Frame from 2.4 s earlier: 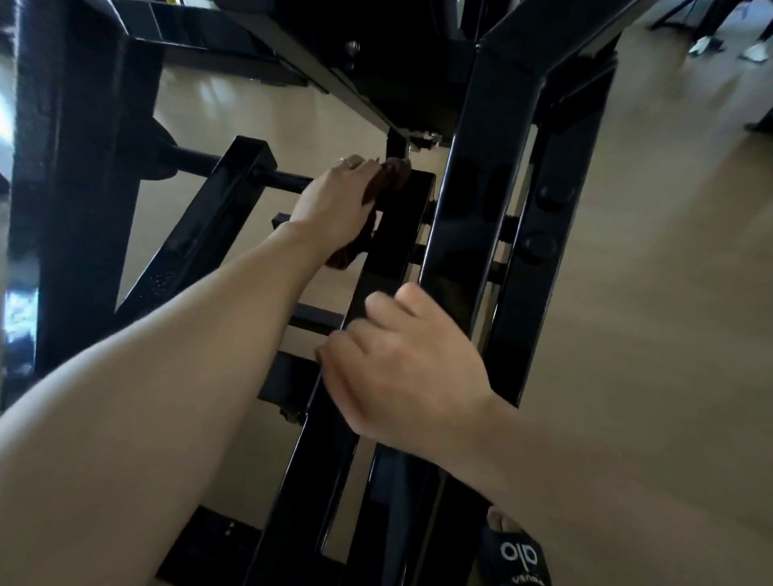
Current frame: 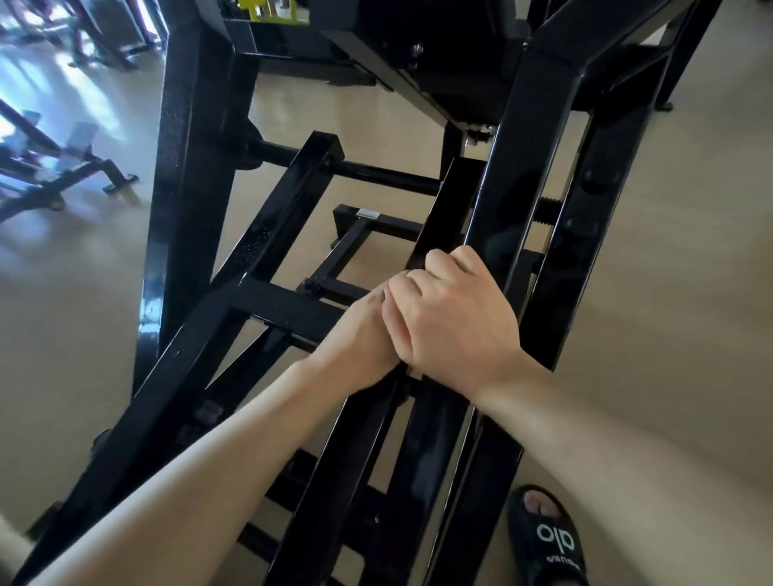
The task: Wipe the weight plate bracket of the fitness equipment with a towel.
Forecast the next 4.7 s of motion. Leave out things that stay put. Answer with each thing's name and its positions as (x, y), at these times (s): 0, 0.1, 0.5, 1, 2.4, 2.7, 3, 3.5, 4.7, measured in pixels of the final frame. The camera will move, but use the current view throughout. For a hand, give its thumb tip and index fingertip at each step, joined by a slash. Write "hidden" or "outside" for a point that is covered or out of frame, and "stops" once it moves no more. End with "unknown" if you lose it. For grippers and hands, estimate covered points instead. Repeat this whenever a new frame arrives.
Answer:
brown towel: hidden (404, 389) (365, 329) (368, 336) (371, 331) (312, 317) (338, 348) outside outside
right hand: (396, 283)/(420, 298) (392, 277)/(418, 299) (391, 276)/(419, 299) (392, 276)/(419, 299) (392, 272)/(418, 302) (394, 271)/(418, 303) (393, 274)/(422, 301) (390, 281)/(426, 293) (239, 553)/(253, 527)

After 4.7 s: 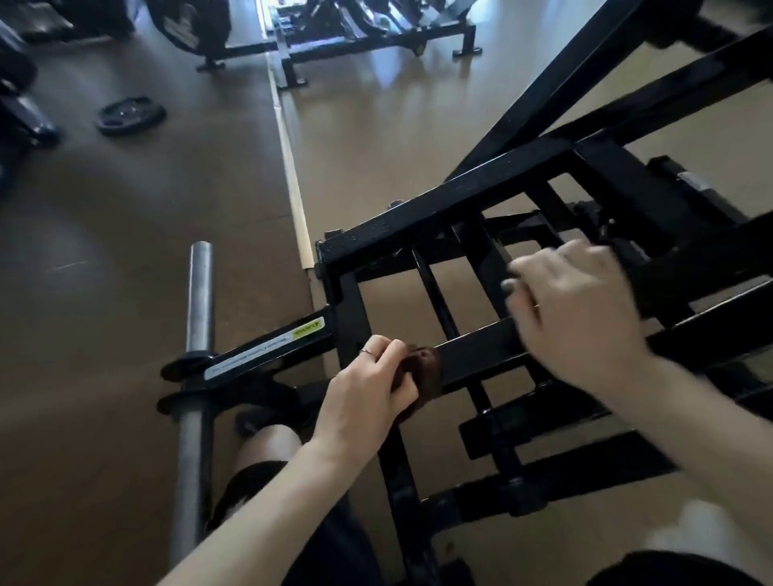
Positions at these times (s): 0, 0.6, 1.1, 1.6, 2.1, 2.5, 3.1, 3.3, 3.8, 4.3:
brown towel: (419, 372) (348, 350) (333, 305) (262, 337) (230, 367) (317, 327) (307, 324) (323, 311) (325, 309) (384, 298)
left hand: (408, 371)/(402, 359) (327, 359)/(321, 345) (312, 325)/(309, 307) (255, 351)/(248, 345) (222, 355)/(211, 354) (310, 325)/(299, 317) (300, 321)/(293, 321) (325, 316)/(317, 314) (341, 342)/(338, 333) (377, 280)/(381, 275)
right hand: (514, 282)/(517, 283) (432, 327)/(451, 354) (428, 326)/(450, 353) (428, 328)/(448, 354) (385, 336)/(404, 367) (383, 331)/(402, 364) (429, 301)/(449, 334) (425, 302)/(442, 330) (427, 303)/(442, 332) (431, 265)/(428, 255)

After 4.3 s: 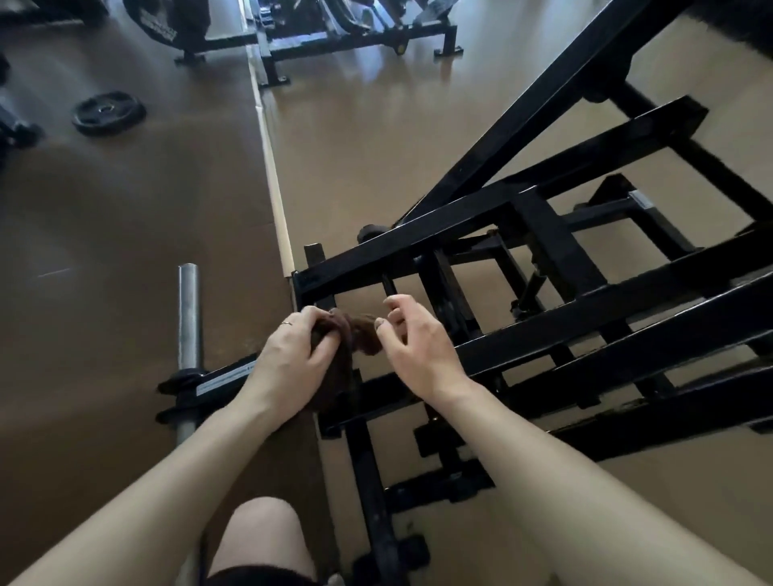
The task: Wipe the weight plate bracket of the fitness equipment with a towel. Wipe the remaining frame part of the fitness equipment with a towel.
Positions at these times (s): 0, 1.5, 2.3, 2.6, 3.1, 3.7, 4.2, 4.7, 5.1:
brown towel: (342, 344) hidden outside outside outside outside outside outside outside

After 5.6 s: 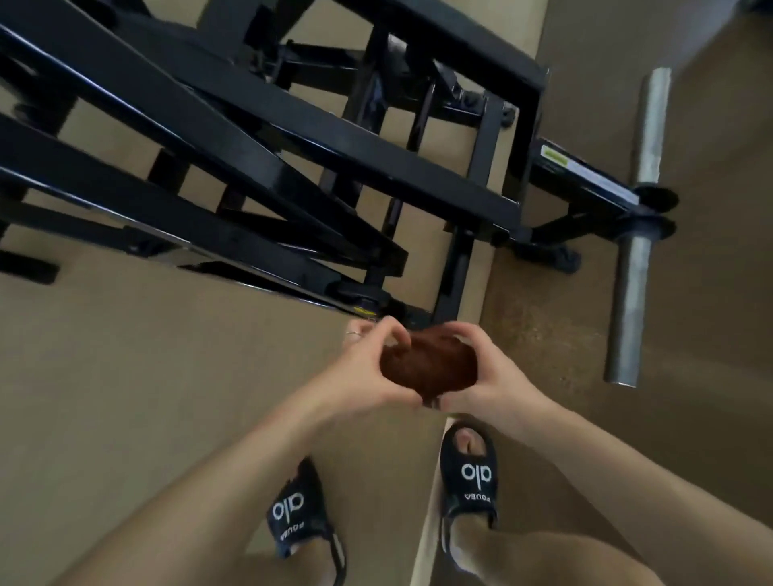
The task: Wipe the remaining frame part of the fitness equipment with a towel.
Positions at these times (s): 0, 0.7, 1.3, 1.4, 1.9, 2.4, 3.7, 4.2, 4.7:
brown towel: (429, 362) (468, 322) (447, 261) (447, 252) (459, 188) (451, 286) (453, 291) (470, 204) (512, 228)
left hand: (420, 399)/(413, 345) (436, 304)/(440, 280) (427, 294)/(422, 298) (427, 295)/(423, 301) (426, 297)/(421, 303) (431, 292)/(423, 296) (431, 296)/(422, 300) stops
right hand: (427, 410)/(435, 328) (475, 315)/(480, 293) (438, 279)/(437, 262) (439, 267)/(438, 251) (453, 197)/(459, 179) (439, 312)/(441, 292) (442, 316)/(450, 291) (471, 211)/(477, 197) (514, 232)/(524, 221)

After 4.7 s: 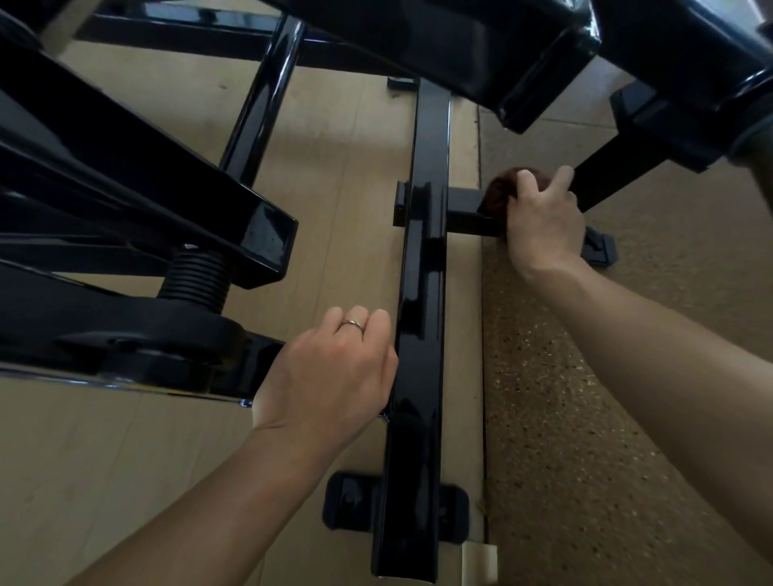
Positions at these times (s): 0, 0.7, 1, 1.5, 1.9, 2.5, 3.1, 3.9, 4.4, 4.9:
brown towel: (507, 196) (464, 219) (493, 260) (390, 197) (383, 155) (393, 210) (374, 336) (309, 378) (277, 393) (344, 373)
left hand: (372, 328)/(359, 349) (374, 332)/(360, 350) (403, 293)/(388, 299) (394, 155)/(383, 177) (388, 175)/(378, 139) (392, 236)/(398, 232) (362, 359)/(388, 328) (271, 456)/(326, 396) (144, 346)/(120, 249) (139, 341)/(147, 273)
right hand: (512, 201)/(524, 181) (461, 223)/(455, 200) (509, 231)/(497, 214) (417, 176)/(388, 151) (413, 224)/(418, 187) (423, 228)/(421, 190) (447, 285)/(449, 238) (326, 451)/(310, 362) (255, 432)/(278, 322) (328, 411)/(353, 323)

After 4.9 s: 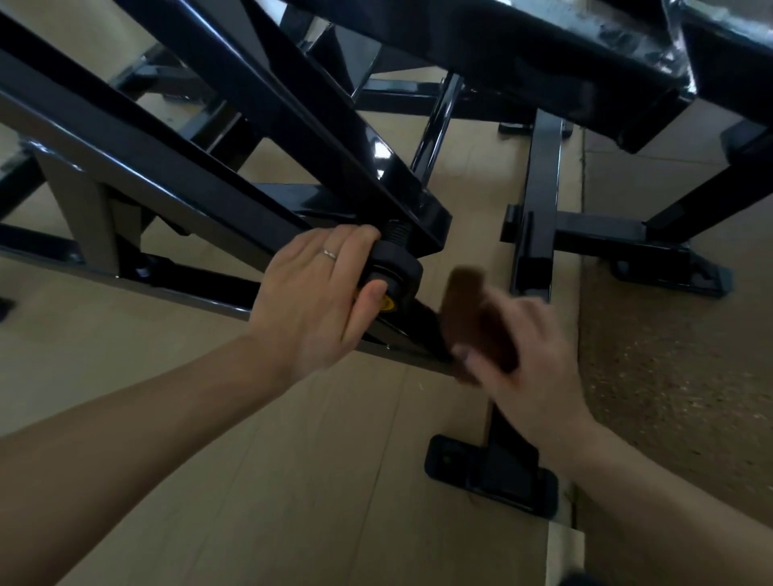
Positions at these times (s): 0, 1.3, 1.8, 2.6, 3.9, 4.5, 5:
brown towel: (473, 324) (319, 248) (317, 229) (294, 206) outside outside outside
left hand: (380, 261)/(367, 234) (261, 250)/(224, 140) (285, 246)/(300, 184) (257, 217)/(278, 187) outside outside outside
right hand: (460, 349)/(483, 290) (321, 264)/(321, 206) (291, 268)/(321, 179) (317, 298)/(409, 164) (56, 231)/(86, 35) (64, 223)/(92, 32) outside

